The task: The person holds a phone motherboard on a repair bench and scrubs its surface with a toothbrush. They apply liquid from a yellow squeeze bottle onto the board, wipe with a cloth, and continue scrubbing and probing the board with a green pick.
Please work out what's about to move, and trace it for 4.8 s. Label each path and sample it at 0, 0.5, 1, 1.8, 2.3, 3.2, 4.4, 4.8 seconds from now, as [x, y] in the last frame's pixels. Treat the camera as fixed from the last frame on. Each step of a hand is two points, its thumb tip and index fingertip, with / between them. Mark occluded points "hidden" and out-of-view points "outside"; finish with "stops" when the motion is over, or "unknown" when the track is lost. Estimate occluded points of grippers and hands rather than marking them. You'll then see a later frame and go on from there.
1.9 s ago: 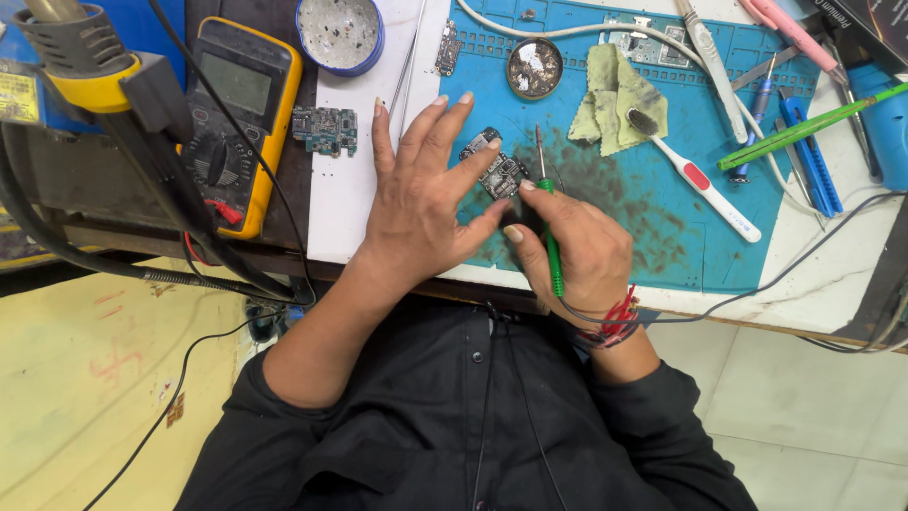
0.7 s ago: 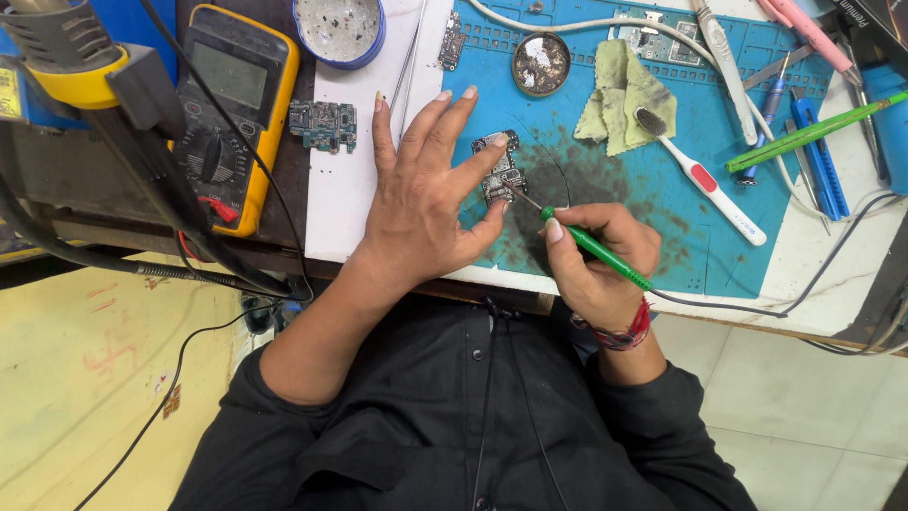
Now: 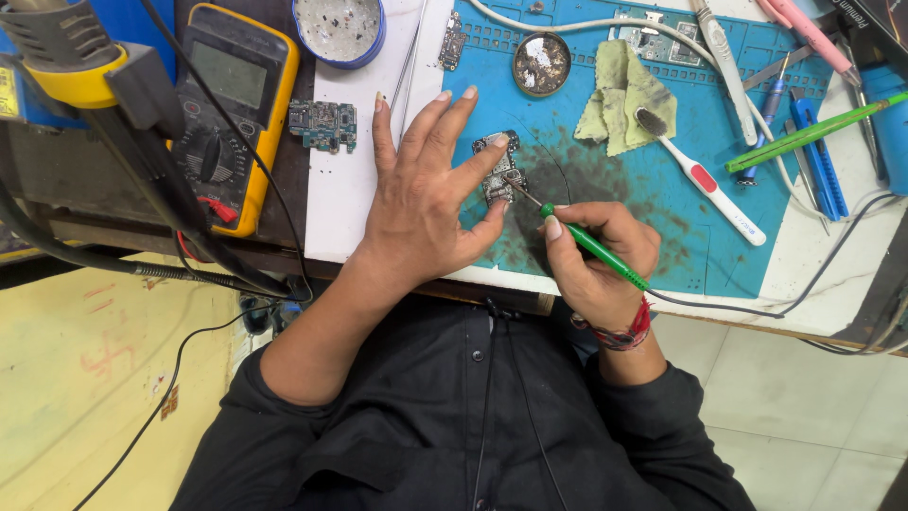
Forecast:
right hand: [555, 218]/[564, 213] [554, 218]/[563, 213] [555, 218]/[561, 213] [552, 218]/[561, 212] [553, 219]/[561, 214] [553, 221]/[562, 215] [552, 221]/[559, 217] [572, 218]/[582, 214]

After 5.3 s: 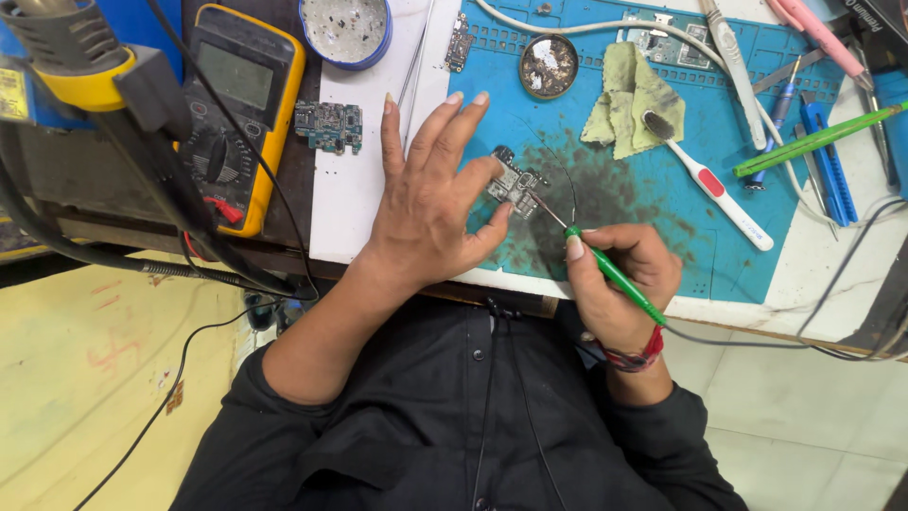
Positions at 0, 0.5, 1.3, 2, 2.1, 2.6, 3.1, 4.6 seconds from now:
green-handled corded soldering iron: [600, 258] [595, 267] [594, 266] [596, 263] [597, 262] [597, 261] [595, 259] [579, 239]
left hand: [505, 206]/[492, 177] [502, 214]/[498, 195] [503, 213]/[498, 198] [502, 212]/[496, 198] [503, 212]/[497, 198] [503, 212]/[496, 197] [504, 211]/[497, 195] [502, 209]/[503, 183]
right hand: [574, 239]/[588, 234] [568, 244]/[584, 242] [567, 242]/[580, 240] [569, 239]/[584, 239] [569, 239]/[585, 238] [569, 238]/[584, 237] [569, 237]/[583, 236] [553, 221]/[564, 183]

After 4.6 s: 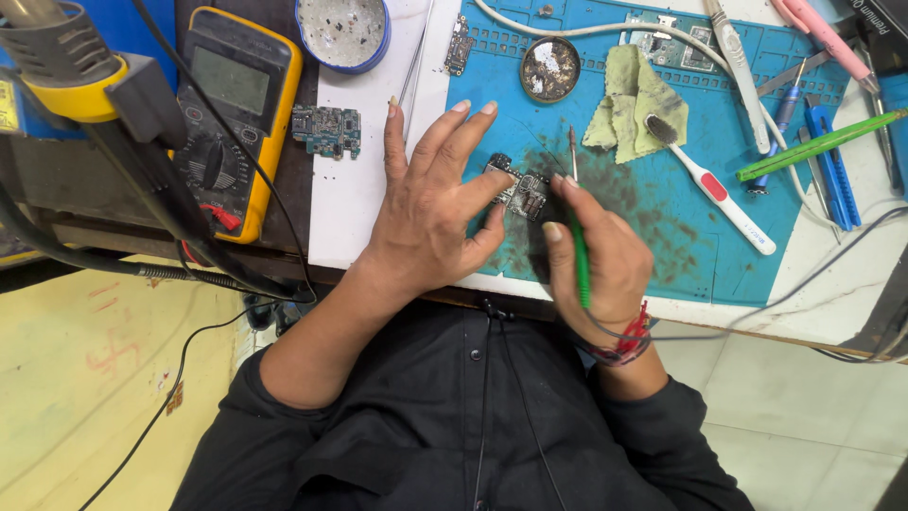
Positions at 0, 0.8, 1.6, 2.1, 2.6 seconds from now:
green-handled corded soldering iron: [580, 243] [592, 267] stops
left hand: [502, 212]/[503, 186] [524, 234]/[513, 166] stops
right hand: [553, 224]/[565, 186] [564, 241]/[569, 229] [555, 240]/[564, 230] stops

